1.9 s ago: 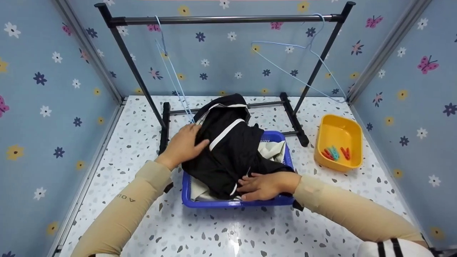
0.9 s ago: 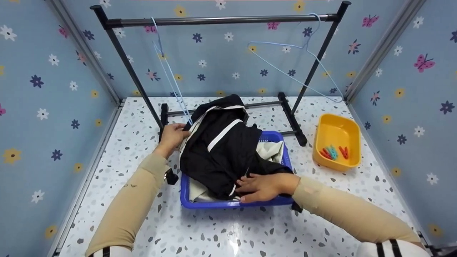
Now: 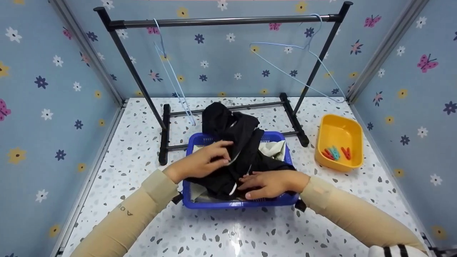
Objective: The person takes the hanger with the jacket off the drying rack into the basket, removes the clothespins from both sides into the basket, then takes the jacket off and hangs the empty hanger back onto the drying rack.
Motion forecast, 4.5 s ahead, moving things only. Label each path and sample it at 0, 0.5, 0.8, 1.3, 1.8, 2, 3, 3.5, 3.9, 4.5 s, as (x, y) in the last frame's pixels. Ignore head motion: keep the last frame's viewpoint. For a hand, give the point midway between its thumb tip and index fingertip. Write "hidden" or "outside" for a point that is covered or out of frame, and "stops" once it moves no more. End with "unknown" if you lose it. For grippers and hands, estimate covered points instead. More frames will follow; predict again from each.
left hand: (222, 159) (223, 153) (224, 145) (227, 158) unknown
right hand: (238, 188) (250, 138) (255, 117) (250, 118) (241, 114) (242, 104) (246, 157) (243, 125) (237, 134) (239, 159)

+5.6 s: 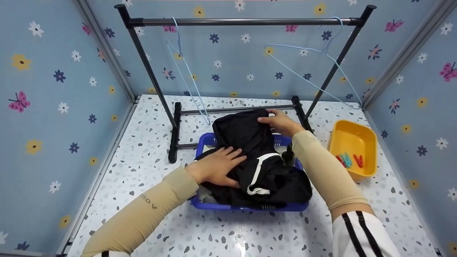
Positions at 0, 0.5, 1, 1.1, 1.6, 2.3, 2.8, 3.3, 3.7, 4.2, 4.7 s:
black jacket with white trim: (253, 160) (253, 158) (252, 163) (251, 165) (254, 168) (251, 170) (249, 170) (254, 172) stops
left hand: (238, 167) (238, 149) (236, 126) (238, 126) (247, 152) (243, 168) (242, 149) (239, 145) (240, 151) (240, 153) (242, 156)
right hand: (256, 112) (260, 113) (265, 147) (264, 159) (260, 146) (249, 165) (249, 170) (251, 142) (249, 123) (247, 120) (245, 122)

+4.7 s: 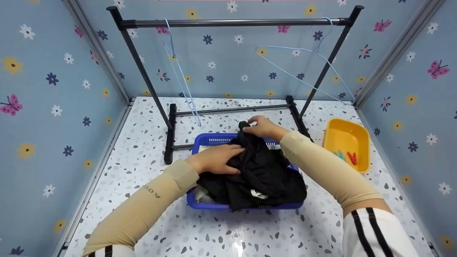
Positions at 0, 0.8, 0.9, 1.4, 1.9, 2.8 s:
left hand: (237, 156) (234, 139) (231, 132) (233, 133) (232, 173) (231, 173)
right hand: (240, 122) (242, 121) (244, 124) (258, 146) (250, 178) (246, 179)

